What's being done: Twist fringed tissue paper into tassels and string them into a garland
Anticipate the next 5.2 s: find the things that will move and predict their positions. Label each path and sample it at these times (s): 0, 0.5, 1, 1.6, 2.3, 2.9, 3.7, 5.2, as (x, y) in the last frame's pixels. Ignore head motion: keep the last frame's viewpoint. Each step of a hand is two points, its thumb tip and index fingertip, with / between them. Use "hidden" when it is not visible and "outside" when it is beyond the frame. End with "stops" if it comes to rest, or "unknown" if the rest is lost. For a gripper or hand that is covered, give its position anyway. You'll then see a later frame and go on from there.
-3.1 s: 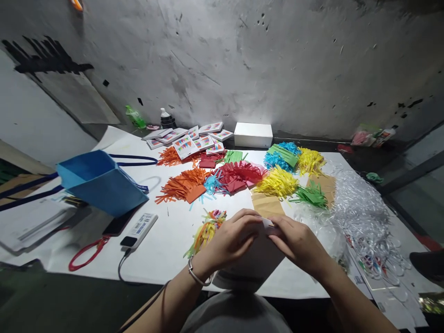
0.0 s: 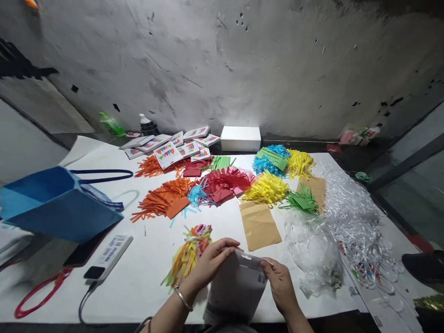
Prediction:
white printed garland package: (236, 289) (218, 255) (239, 269) (238, 268) (241, 269) (233, 257) (216, 284) (216, 252)
left hand: (237, 248)/(240, 251) (230, 208)/(228, 213) (255, 234)/(253, 236) (254, 227)/(252, 236) (252, 229)/(251, 237) (238, 202)/(236, 210) (236, 229)/(238, 230) (175, 209)/(181, 213)
right hand: (262, 262)/(252, 265) (272, 230)/(278, 221) (270, 230)/(273, 221) (255, 229)/(252, 230) (258, 232)/(257, 234) (253, 238)/(255, 239) (241, 251)/(243, 255) (261, 273)/(252, 284)

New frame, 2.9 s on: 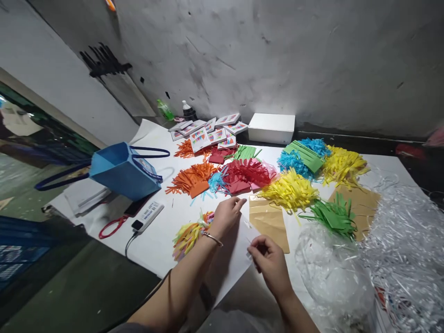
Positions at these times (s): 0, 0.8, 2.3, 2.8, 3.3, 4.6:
white printed garland package: (228, 259) (196, 286) (205, 252) (225, 273) (244, 254) (226, 226)
multicolored tissue tassel bundle: (191, 234) (191, 234) (191, 234) (191, 234) (196, 239) (259, 276)
left hand: (245, 202)/(243, 209) (229, 236)/(233, 236) (170, 200)/(178, 203) unknown
right hand: (249, 249)/(253, 251) (231, 261)/(232, 266) (250, 291)/(241, 294) (247, 292)/(254, 301) (252, 276)/(258, 278) (259, 283)/(246, 265)

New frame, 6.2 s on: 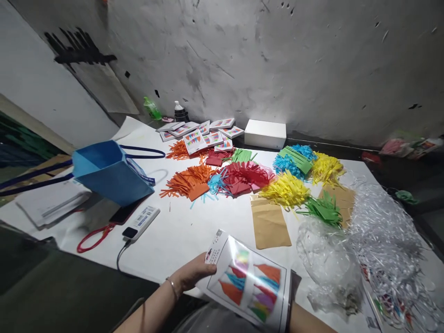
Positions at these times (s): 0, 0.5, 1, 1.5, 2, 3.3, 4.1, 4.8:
white printed garland package: (250, 280) (246, 267) (245, 248) (248, 247) (255, 250) (241, 266) (231, 267) (231, 271)
left hand: (218, 272)/(230, 262) (219, 277)/(231, 259) (218, 289)/(214, 299) (226, 239)/(230, 235) (227, 264)/(231, 256) (223, 259)/(218, 233) (205, 255)/(215, 243) (213, 246)/(221, 244)

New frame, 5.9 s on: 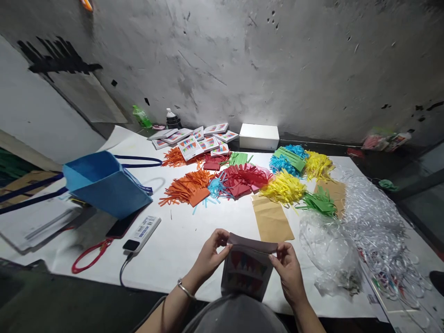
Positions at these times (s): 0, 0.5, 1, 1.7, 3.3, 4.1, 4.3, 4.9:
white printed garland package: (248, 268) (248, 273) (248, 275) (246, 275) (249, 275) (248, 281) (248, 282) (254, 280)
left hand: (231, 243)/(231, 239) (241, 253)/(243, 252) (245, 260)/(246, 256) (245, 252)/(247, 248) (247, 252)/(241, 237) (249, 255)/(238, 229) (243, 248)/(236, 231) (259, 264)/(266, 266)
right hand: (272, 254)/(275, 249) (262, 257)/(258, 247) (269, 259)/(261, 255) (265, 258)/(253, 252) (255, 253)/(248, 254) unknown

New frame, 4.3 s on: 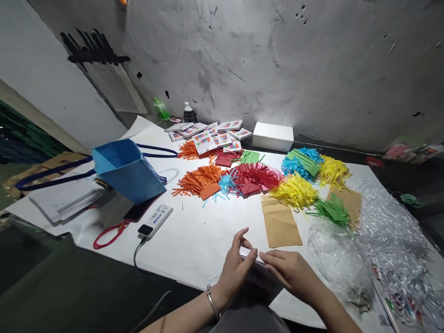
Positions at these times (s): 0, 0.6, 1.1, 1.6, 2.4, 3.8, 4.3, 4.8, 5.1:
white printed garland package: (258, 282) (265, 281) (270, 281) (266, 280) (249, 252) (264, 251) (263, 249) (263, 250) (261, 254)
left hand: (254, 248)/(247, 229) (269, 266)/(276, 269) (272, 267)/(277, 273) (261, 257)/(269, 255) (237, 219)/(237, 220) (280, 230)/(279, 230) (278, 226)/(278, 231) (279, 226)/(277, 233) (276, 221)/(275, 228)
right hand: (270, 268)/(258, 257) (278, 270)/(266, 257) (285, 268)/(274, 258) (283, 270)/(278, 257) (238, 263)/(236, 243) (286, 232)/(284, 229) (280, 229)/(276, 228) (279, 229)/(279, 233) (287, 232)/(285, 235)

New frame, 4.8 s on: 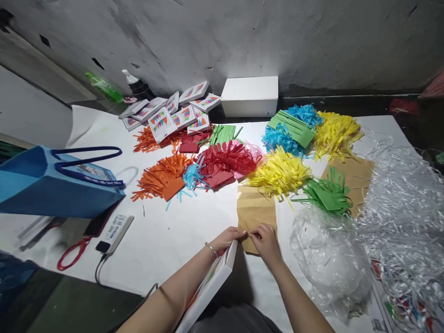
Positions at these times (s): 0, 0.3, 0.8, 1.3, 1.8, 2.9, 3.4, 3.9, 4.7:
white printed garland package: (210, 285) (213, 285) (216, 255) (221, 254) (225, 253) (253, 213) (198, 100) (179, 73) (179, 73)
brown sticker backing sheet: (257, 218) (256, 218) (236, 230) stops
green fringed tissue stack: (327, 195) (327, 195) (327, 195) (327, 195) (327, 195) (327, 195) (327, 195) (327, 195) (261, 206)
left hand: (248, 232)/(248, 238) (244, 227)/(248, 229) (182, 261)/(196, 254) (134, 297)/(151, 289) (133, 309)/(148, 305) (211, 280)/(214, 232) unknown
right hand: (251, 232)/(251, 236) (256, 241)/(255, 245) (218, 263)/(231, 233) (166, 308)/(170, 310) (168, 291)/(174, 284) (244, 300)/(248, 261) (129, 156)/(159, 133) (286, 218)/(283, 212) (395, 265)/(383, 252)

